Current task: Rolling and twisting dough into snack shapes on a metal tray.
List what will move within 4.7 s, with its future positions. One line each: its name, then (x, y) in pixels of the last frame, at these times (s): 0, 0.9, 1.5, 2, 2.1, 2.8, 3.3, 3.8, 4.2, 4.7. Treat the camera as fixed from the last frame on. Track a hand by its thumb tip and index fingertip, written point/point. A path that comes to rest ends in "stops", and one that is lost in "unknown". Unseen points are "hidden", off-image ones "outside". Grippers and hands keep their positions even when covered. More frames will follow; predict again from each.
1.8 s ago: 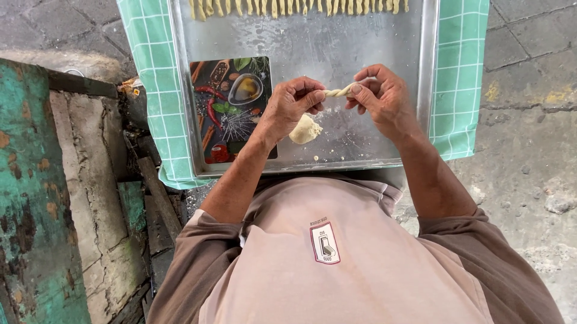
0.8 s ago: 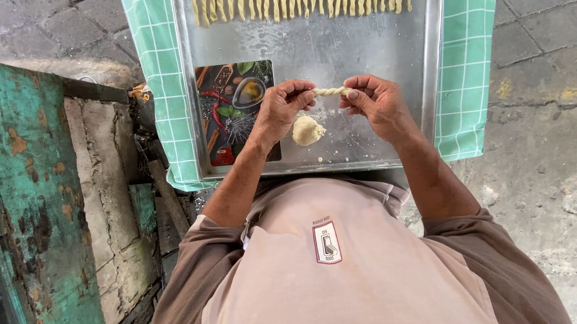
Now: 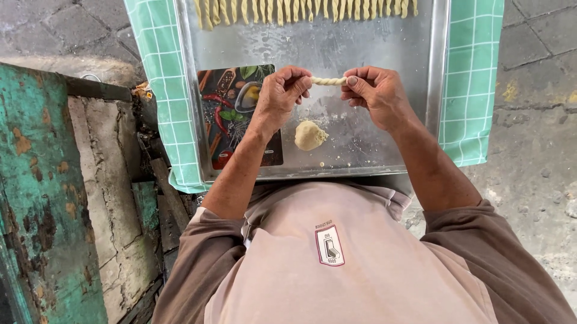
twisted dough stick: (328, 81) outside outside outside outside outside outside outside outside outside
left hand: (309, 77)/(310, 77) outside outside outside outside outside outside outside outside outside
right hand: (347, 76)/(345, 77) outside outside outside outside outside outside outside outside outside

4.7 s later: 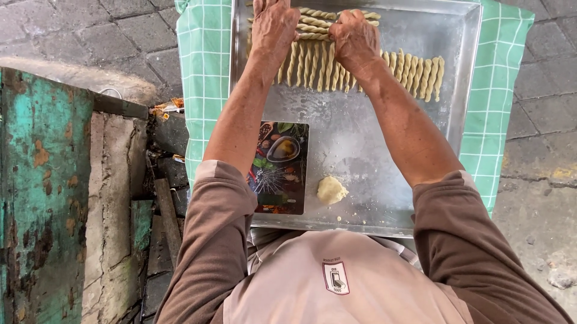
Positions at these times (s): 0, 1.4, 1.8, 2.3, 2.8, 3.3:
left hand: (294, 34)/(287, 25) (274, 36)/(281, 40) (276, 32)/(277, 43) (294, 34)/(288, 30) (280, 31)/(284, 36) (272, 35)/(284, 35)
right hand: (345, 34)/(337, 38) (365, 163)/(362, 156) (369, 166)/(364, 160) (368, 164)/(364, 158) stops

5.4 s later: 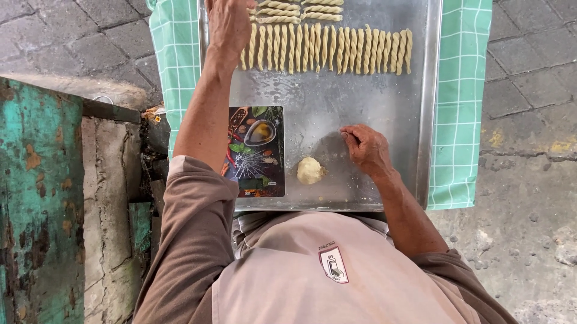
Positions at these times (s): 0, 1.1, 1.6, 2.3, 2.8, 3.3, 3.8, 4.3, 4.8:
round dough lump: (310, 170) (316, 172) (315, 172) (315, 172) (327, 181) (319, 175) (311, 170) stops
small dough piece: hidden hidden hidden hidden (311, 166) (314, 178) (269, 143) (246, 132) (250, 132)
right hand: (344, 134)/(341, 131) (308, 180)/(309, 164) (308, 183)/(311, 161) (317, 175)/(316, 169) (326, 186)/(324, 177) (321, 176)/(321, 161) (331, 153)/(331, 154) (328, 153)/(327, 152) (327, 152)/(325, 151)

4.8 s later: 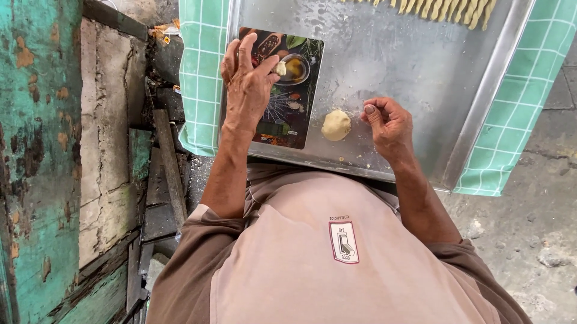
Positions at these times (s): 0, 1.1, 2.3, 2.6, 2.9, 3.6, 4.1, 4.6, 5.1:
small dough piece: (280, 67) (363, 106) hidden hidden hidden hidden hidden hidden hidden
left hand: (276, 79)/(274, 61) (365, 106)/(368, 99) outside outside stops
right hand: (367, 107)/(365, 105) (369, 107)/(366, 99) (393, 30)/outside (377, 116)/(408, 84) (386, 89)/(408, 55) (379, 129)/(399, 97) (389, 64)/(413, 19) (386, 79)/(415, 35) (376, 125)/(391, 88)

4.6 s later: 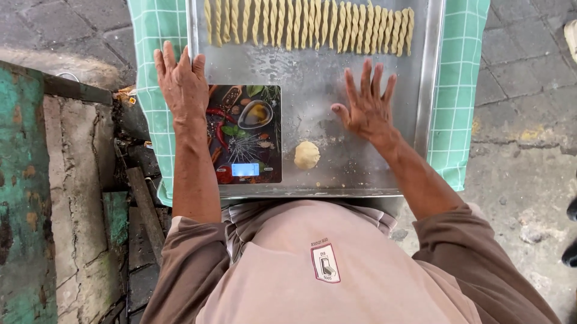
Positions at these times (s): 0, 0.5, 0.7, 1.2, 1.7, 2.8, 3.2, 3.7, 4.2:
small dough piece: hidden hidden hidden hidden (363, 102) (371, 121) (362, 95) (364, 119) (367, 94)
right hand: (334, 106)/(349, 67) (335, 147)/(341, 112) (333, 114)/(342, 78) (334, 131)/(342, 93) (338, 61)/(348, 20) (330, 127)/(334, 87) (336, 65)/(344, 25) (349, 117)/(361, 81) (332, 64)/(342, 23)

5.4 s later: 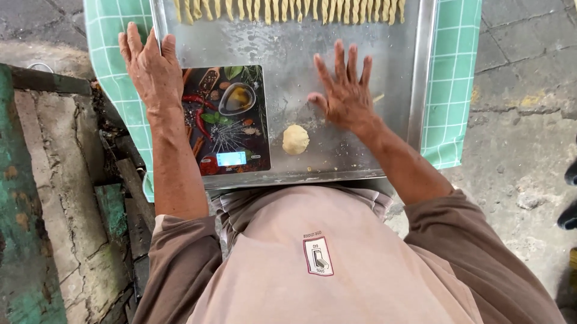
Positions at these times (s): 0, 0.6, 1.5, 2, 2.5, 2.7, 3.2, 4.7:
small dough piece: (357, 106) (353, 105) (363, 90) (348, 85) (353, 91) (356, 91) (354, 101) (321, 112)
right hand: (310, 96)/(317, 52) (349, 101)/(360, 62) (309, 93)/(307, 48) (334, 33)/(334, 23) (364, 89)/(366, 78) (315, 99)/(314, 57) (295, 107)/(286, 67) (325, 107)/(323, 108)

